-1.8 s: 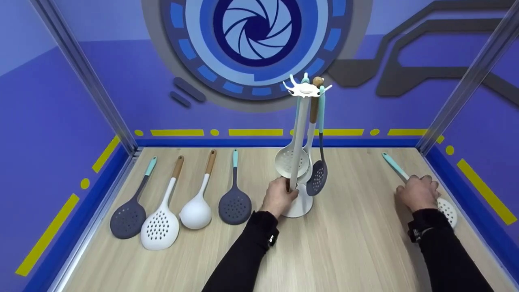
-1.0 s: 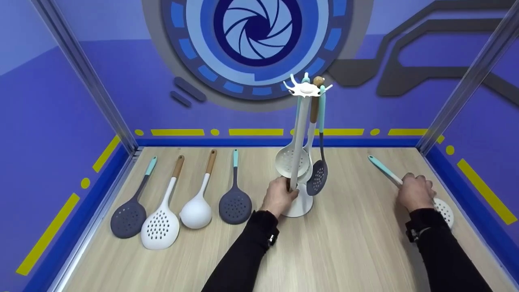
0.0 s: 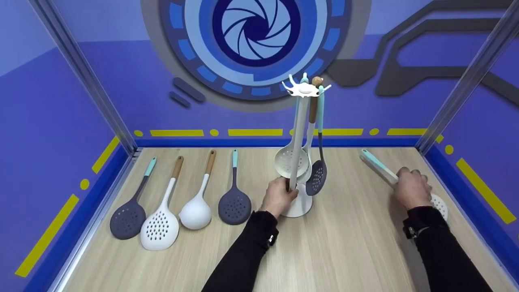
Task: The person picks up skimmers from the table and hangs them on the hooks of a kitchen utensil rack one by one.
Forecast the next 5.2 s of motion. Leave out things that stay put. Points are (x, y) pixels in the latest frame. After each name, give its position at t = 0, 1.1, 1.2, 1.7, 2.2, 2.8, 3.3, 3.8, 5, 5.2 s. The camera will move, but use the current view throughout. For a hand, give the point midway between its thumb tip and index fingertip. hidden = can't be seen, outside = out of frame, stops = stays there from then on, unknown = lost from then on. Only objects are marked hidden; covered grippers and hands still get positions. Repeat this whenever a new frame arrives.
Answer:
white skimmer with teal handle: (403, 183) (393, 173) (392, 172) (388, 169) (385, 163) (382, 157) (379, 150) (378, 145) (374, 140) (373, 140)
right hand: (400, 183) (393, 176) (392, 175) (390, 172) (387, 167) (385, 159) (382, 155) (380, 151) (375, 145) (374, 144)

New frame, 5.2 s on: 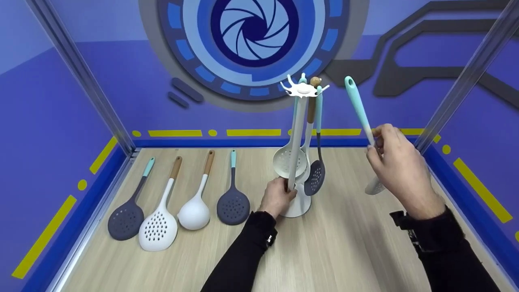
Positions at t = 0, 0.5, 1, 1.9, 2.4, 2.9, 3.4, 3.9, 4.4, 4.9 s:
white skimmer with teal handle: (371, 140) (369, 139) (365, 141) (356, 144) (352, 147) (349, 149) (346, 152) (343, 152) (338, 153) (331, 152)
right hand: (372, 144) (371, 144) (367, 147) (359, 150) (357, 151) (354, 153) (350, 155) (347, 157) (342, 158) (335, 159)

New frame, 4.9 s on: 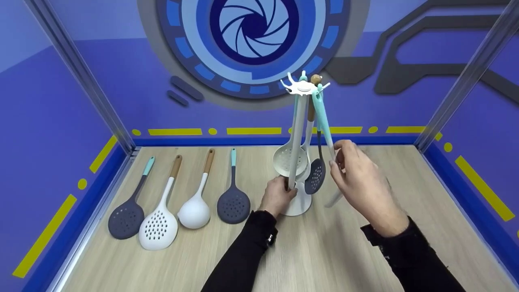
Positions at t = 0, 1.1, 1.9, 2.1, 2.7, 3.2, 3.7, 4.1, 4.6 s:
white skimmer with teal handle: (332, 151) (321, 151) (321, 151) (323, 151) (335, 146) (336, 146) (338, 140) stops
white utensil rack with hooks: (296, 145) (296, 145) (297, 146) (298, 146) (310, 143) (310, 142) (312, 140) stops
left hand: (296, 189) (296, 190) (296, 190) (298, 189) (306, 186) stops
right hand: (335, 157) (324, 160) (323, 161) (325, 159) (337, 155) (339, 155) (334, 158) (321, 158) (315, 154)

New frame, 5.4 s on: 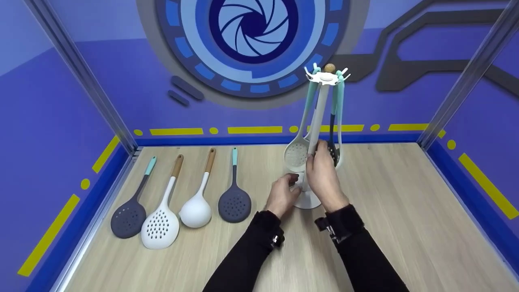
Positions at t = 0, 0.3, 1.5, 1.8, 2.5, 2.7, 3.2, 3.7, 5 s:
dark gray skimmer with teal handle: (234, 184) (234, 184) (234, 184) (234, 184) (235, 183) (236, 183) (234, 184) (235, 180) (242, 159)
left hand: (301, 184) (298, 185) (272, 178) (263, 175) (244, 175) (240, 178) (237, 183) (237, 178) (247, 159)

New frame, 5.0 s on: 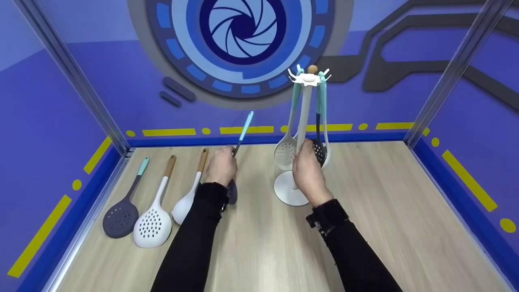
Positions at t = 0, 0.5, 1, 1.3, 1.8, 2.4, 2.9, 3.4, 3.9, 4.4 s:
dark gray skimmer with teal handle: (233, 157) (233, 154) (237, 147) (238, 145) (238, 140) (241, 132) (244, 127) (248, 121) (252, 119) (254, 119)
left hand: (238, 158) (239, 155) (242, 149) (243, 147) (244, 141) (247, 135) (249, 129) (253, 125) (258, 123) (260, 122)

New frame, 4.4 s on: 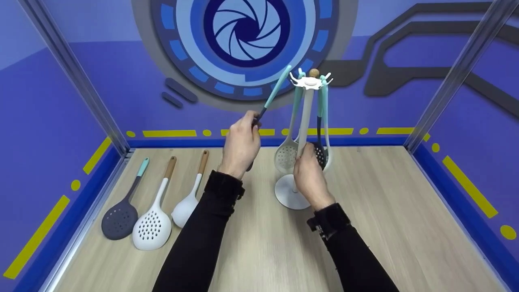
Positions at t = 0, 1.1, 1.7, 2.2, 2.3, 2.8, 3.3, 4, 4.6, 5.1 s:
dark gray skimmer with teal handle: (255, 121) (259, 125) (262, 130) (263, 131) (264, 132) (270, 134) (274, 135) stops
left hand: (261, 125) (265, 129) (268, 133) (269, 136) (269, 136) (273, 141) (276, 144) (275, 143) (262, 146) (254, 150)

